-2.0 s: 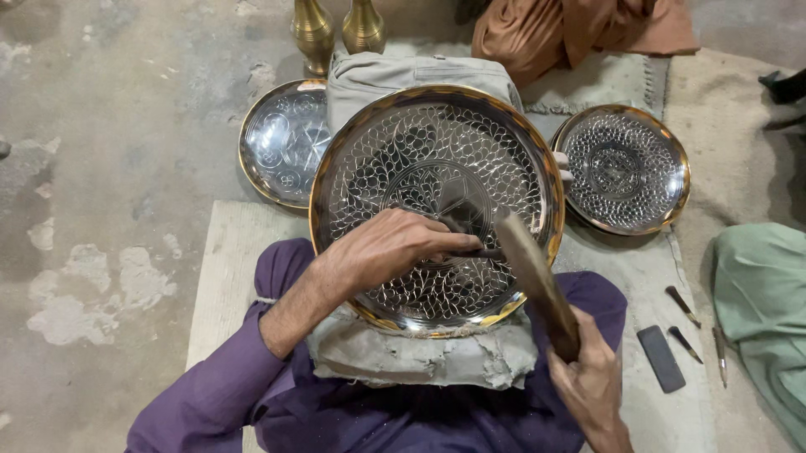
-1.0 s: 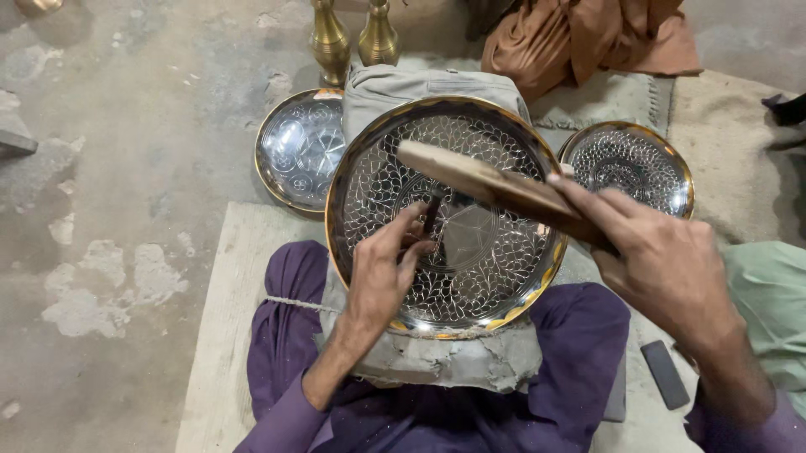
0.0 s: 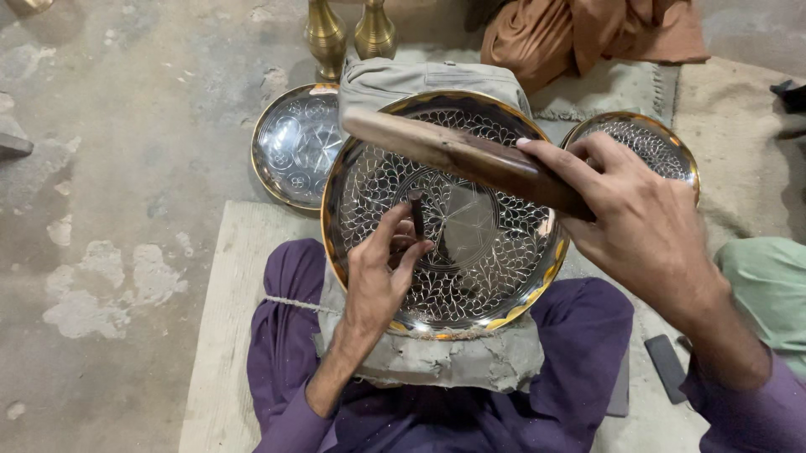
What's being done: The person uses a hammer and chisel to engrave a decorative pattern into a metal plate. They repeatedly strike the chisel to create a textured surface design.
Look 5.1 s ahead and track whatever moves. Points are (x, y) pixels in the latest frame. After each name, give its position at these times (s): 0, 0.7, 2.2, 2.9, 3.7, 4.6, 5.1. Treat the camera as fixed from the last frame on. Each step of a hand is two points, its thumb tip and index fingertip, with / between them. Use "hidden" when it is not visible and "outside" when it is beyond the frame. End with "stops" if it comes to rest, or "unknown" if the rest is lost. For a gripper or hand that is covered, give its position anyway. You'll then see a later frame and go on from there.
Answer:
wooden striking stick: (485, 164) (504, 180) (650, 289) (582, 217) (545, 181) (502, 179) (478, 150)
small dark metal chisel: (418, 223) (432, 219) (477, 253) (397, 217) (418, 220) stops
left hand: (425, 242)/(413, 202) (432, 245)/(430, 206) (443, 257)/(483, 239) (402, 231)/(394, 202) (435, 243)/(414, 204) (435, 244)/(415, 207) (432, 247)/(417, 210)
right hand: (555, 211)/(529, 136) (579, 238)/(556, 181) (569, 315)/(586, 297) (548, 280)/(564, 254) (546, 280)/(561, 228) (551, 187)/(495, 144) (566, 204)/(534, 127)

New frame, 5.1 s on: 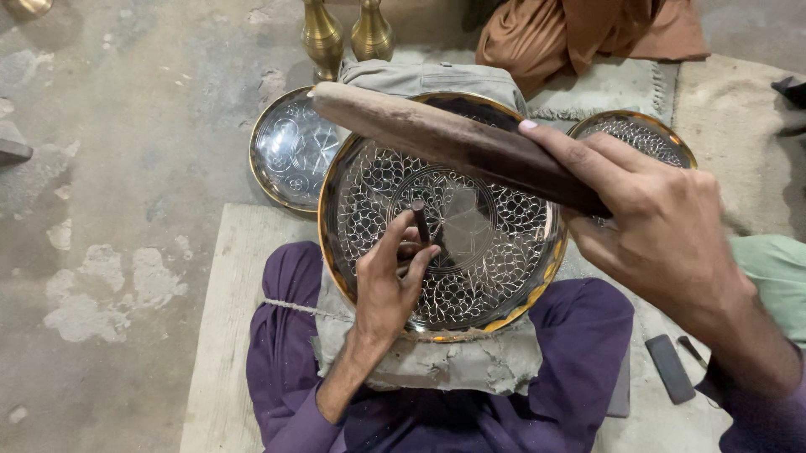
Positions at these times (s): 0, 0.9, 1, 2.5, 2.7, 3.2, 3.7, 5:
wooden striking stick: (476, 151) (555, 225) (601, 224) (605, 275) (578, 246) (523, 172) (493, 163) (591, 200)
small dark metal chisel: (421, 225) (467, 230) (473, 236) (477, 249) (467, 233) (428, 222) (415, 230) (365, 242)
left hand: (431, 248)/(416, 211) (449, 256)/(469, 212) (446, 261)/(477, 220) (452, 265)/(482, 231) (445, 255)/(467, 215) (430, 247)/(424, 210) (424, 246)/(408, 214) (383, 249)/(364, 231)
right hand: (565, 205)/(532, 128) (601, 273)/(601, 207) (594, 294)/(603, 227) (578, 311)/(596, 278) (591, 297)/(610, 249) (568, 209)/(552, 145) (553, 193)/(511, 128) (547, 251)/(564, 228)

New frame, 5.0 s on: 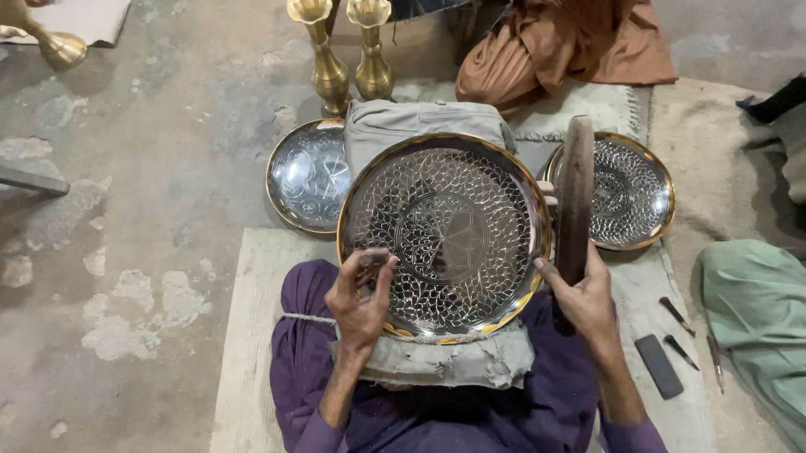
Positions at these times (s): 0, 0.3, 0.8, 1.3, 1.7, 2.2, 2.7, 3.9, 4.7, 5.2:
wooden striking stick: (574, 214) (568, 228) (583, 239) (569, 217) (552, 197) (514, 170) (473, 158) (513, 205) (537, 218) (589, 294)
small dark metal chisel: (374, 259) (371, 247) (428, 218) (450, 221) (453, 223) (442, 220) (430, 220) (444, 226) (470, 230) (485, 255)
left hand: (390, 265)/(374, 249) (390, 257)/(371, 236) (435, 235)/(427, 202) (443, 240)/(451, 201) (444, 245)/(454, 206) (442, 239)/(444, 205) (435, 240)/(423, 207) (446, 241)/(447, 209) (455, 250)/(474, 214) (453, 253)/(489, 244)
right hand: (538, 261)/(553, 240) (539, 280)/(555, 264) (532, 311)/(540, 293) (571, 280)/(594, 235) (583, 257)/(591, 200) (559, 230)/(555, 171) (543, 212)/(514, 152) (572, 225)/(546, 175) (584, 272)/(588, 219) (560, 307)/(578, 287)

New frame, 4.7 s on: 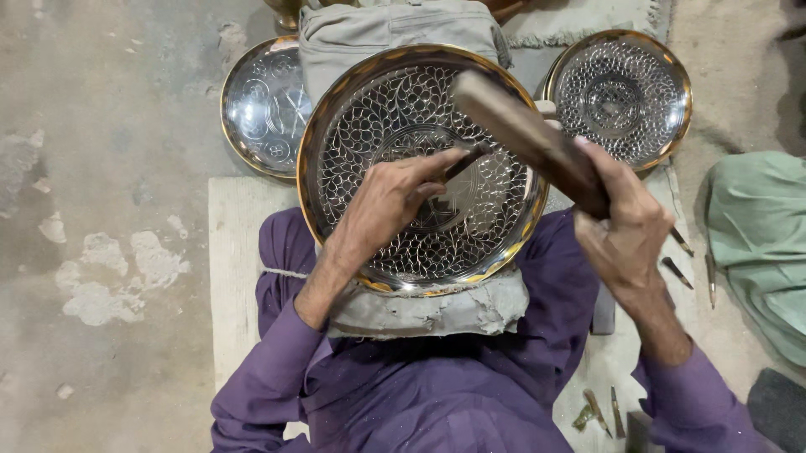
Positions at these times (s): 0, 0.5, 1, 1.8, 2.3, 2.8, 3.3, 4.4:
wooden striking stick: (535, 145) (589, 225) (560, 146) (498, 130) (506, 135) (523, 147) (579, 180) (586, 256)
small dark metal chisel: (458, 166) (476, 192) (433, 157) (443, 161) (447, 158) (456, 166) (462, 177) (478, 216)
left hand: (442, 190)/(462, 147) (441, 193)/(480, 180) (430, 185)/(430, 139) (434, 191)/(439, 144) (434, 190)/(443, 144) (437, 193)/(457, 146) (441, 200)/(469, 159) (443, 197)/(483, 200)
right hand: (586, 204)/(594, 143) (558, 240)/(578, 218) (569, 232)/(600, 174) (575, 188)/(561, 121) (575, 194)/(572, 140) (572, 215)/(579, 168) (558, 239)/(578, 223) (554, 254)/(562, 237)

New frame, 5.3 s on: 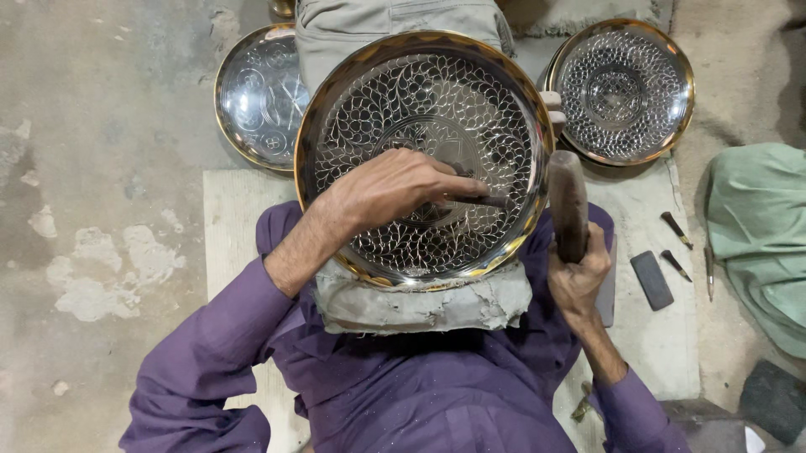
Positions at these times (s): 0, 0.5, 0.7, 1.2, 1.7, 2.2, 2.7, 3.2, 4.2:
wooden striking stick: (568, 208) (544, 215) (540, 205) (542, 151) (514, 124) (526, 106) (518, 98) (532, 100) (532, 130)
small dark metal chisel: (477, 199) (479, 203) (480, 193) (456, 164) (427, 152) (428, 143) (431, 147) (436, 152) (426, 158)
left hand: (448, 189)/(485, 182) (440, 189)/(488, 189) (436, 183)/(481, 176) (433, 190)/(451, 148) (415, 184)/(415, 140) (426, 176)/(421, 129) (426, 177)/(422, 133) (425, 180)/(428, 136) (429, 176)/(425, 139)
right hand: (556, 238)/(573, 225) (555, 239)/(572, 223) (560, 237)/(573, 217) (595, 203)/(599, 160) (586, 158)/(567, 100) (569, 173)/(572, 107) (581, 145)/(567, 78) (582, 159)/(585, 106) (590, 149)/(566, 94)

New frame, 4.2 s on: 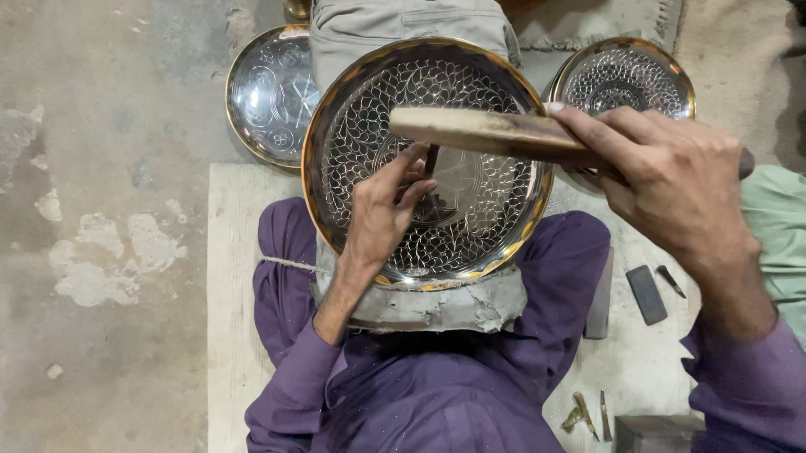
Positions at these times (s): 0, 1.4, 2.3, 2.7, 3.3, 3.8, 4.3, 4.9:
wooden striking stick: (535, 138) (465, 93) (494, 109) (534, 146) (613, 186) (558, 216) (557, 224) (563, 177)
small dark metal chisel: (431, 161) (409, 169) (430, 157) (458, 159) (475, 176) (480, 183) (488, 194) (443, 148)
left hand: (432, 180)/(431, 143) (423, 187)/(398, 156) (433, 182)/(424, 146) (441, 187)/(451, 146) (447, 197)/(478, 161) (450, 195)/(482, 174) (451, 185)/(492, 179) (440, 174)/(444, 131)
right hand: (591, 160)/(570, 105) (558, 133)/(525, 65) (562, 146)/(549, 80) (599, 185)/(593, 129) (564, 231)/(581, 206) (568, 258)/(580, 225) (561, 250)/(579, 232) (570, 229)/(591, 186)

